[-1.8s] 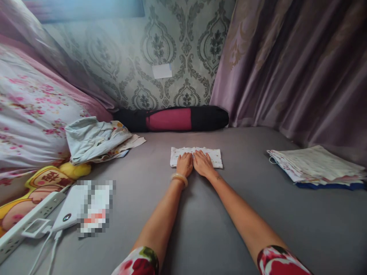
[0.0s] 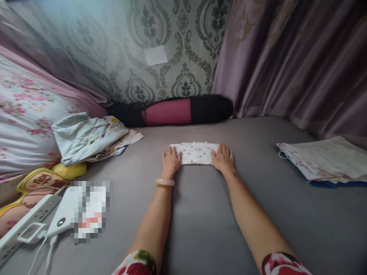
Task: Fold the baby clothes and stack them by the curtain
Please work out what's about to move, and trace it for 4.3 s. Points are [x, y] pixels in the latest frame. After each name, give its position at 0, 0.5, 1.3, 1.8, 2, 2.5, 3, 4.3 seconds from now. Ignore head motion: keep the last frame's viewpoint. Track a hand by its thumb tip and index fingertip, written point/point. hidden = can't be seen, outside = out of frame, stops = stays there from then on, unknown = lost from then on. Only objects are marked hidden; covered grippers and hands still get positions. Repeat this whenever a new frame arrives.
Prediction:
left hand: [180, 153]/[175, 147] [189, 153]/[185, 147] [194, 154]/[192, 148] [193, 153]/[192, 146] [191, 153]/[191, 147] [183, 150]/[186, 146] [168, 147]/[172, 145] [156, 149]/[156, 148]
right hand: [214, 150]/[221, 146] [203, 151]/[206, 145] [198, 152]/[198, 146] [196, 152]/[196, 146] [194, 154]/[192, 147] [191, 152]/[190, 147] [185, 152]/[188, 145] [166, 154]/[170, 146]

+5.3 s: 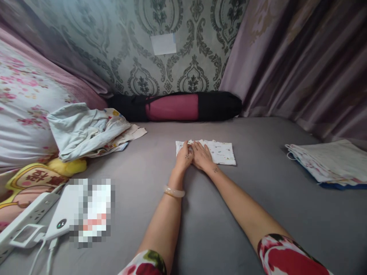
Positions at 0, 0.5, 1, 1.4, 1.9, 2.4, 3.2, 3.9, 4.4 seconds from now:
left hand: [191, 152]/[191, 142] [194, 152]/[194, 144] [199, 154]/[199, 148] [197, 153]/[196, 147] [196, 153]/[196, 147] [196, 153]/[197, 149] [192, 152]/[193, 149] [190, 151]/[188, 145] [187, 145]/[186, 143]
right hand: [192, 152]/[191, 144] [199, 148]/[200, 141] [204, 150]/[206, 144] [201, 148]/[200, 142] [205, 148]/[206, 142] [207, 150]/[209, 143] [216, 148]/[220, 144] [222, 148]/[226, 143] [221, 146]/[221, 144]

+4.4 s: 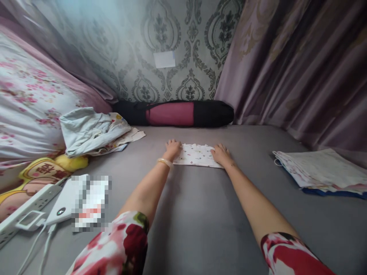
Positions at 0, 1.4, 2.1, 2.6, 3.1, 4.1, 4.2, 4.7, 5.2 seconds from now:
white baby garment with small prints: [197, 155] [202, 155] [198, 168] stops
left hand: [181, 148]/[180, 146] [176, 155]/[183, 152] [171, 173]/[181, 169] [187, 177]/[187, 176] [188, 179]/[190, 180] [196, 165]/[198, 158] [197, 166]/[198, 158] [198, 166]/[197, 159] [195, 167]/[191, 158]
right hand: [212, 150]/[213, 149] [227, 160]/[221, 158] [227, 177]/[216, 171] [213, 178]/[210, 177] [207, 180]/[205, 180] [201, 165]/[199, 156] stops

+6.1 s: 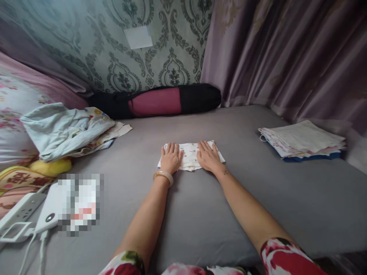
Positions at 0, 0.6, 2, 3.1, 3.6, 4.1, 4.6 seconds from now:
left hand: [182, 152]/[178, 145] [174, 150]/[170, 144] [175, 143]/[179, 145] [145, 142]/[156, 145] [145, 142]/[155, 145] [141, 142]/[152, 145] [139, 143]/[151, 145]
right hand: [199, 152]/[199, 143] [209, 149]/[211, 140] [193, 151]/[195, 143] [175, 154]/[180, 145] [169, 153]/[173, 144] [165, 153]/[169, 144] [161, 154]/[165, 145]

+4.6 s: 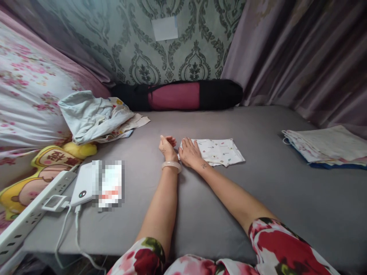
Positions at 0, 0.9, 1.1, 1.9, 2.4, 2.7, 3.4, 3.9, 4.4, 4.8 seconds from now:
white baby garment with small prints: [211, 151] [211, 151] [211, 151] [211, 151] [211, 151] [211, 151] [212, 154] [211, 154] [241, 147] [301, 145]
left hand: [160, 135]/[171, 138] [204, 149]/[206, 143] [204, 149]/[206, 143] [207, 149]/[204, 142] [198, 146]/[193, 139] [197, 146]/[193, 141] [185, 145]/[182, 149] [191, 149]/[183, 149] [217, 136]/[210, 138] [268, 131]/[260, 134]
right hand: [180, 147]/[183, 139] [208, 148]/[208, 140] [208, 148]/[208, 140] [214, 147]/[216, 141] [220, 146]/[225, 140] [220, 146]/[224, 141] [233, 143]/[236, 146] [231, 149]/[236, 149] [260, 141]/[267, 144] [324, 139]/[337, 144]

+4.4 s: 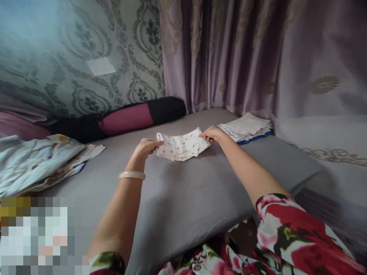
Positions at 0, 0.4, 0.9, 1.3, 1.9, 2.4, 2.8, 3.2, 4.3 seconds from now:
white baby garment with small prints: [182, 146] [213, 133] [239, 124] [248, 118] [247, 122] [242, 126] stops
left hand: [164, 143]/[159, 146] [196, 129]/[192, 132] [226, 119]/[222, 124] [234, 117]/[231, 122] [233, 124]/[229, 129] [224, 132]/[221, 137] [221, 135]/[219, 139] [221, 136]/[219, 139] [154, 127]/[157, 128]
right hand: [199, 137]/[202, 138] [230, 125]/[235, 126] [256, 115]/[257, 117] [265, 107]/[264, 108] [264, 108]/[263, 107] [259, 114]/[258, 114] [253, 119]/[255, 118] [251, 120]/[252, 120] [195, 142]/[196, 137]

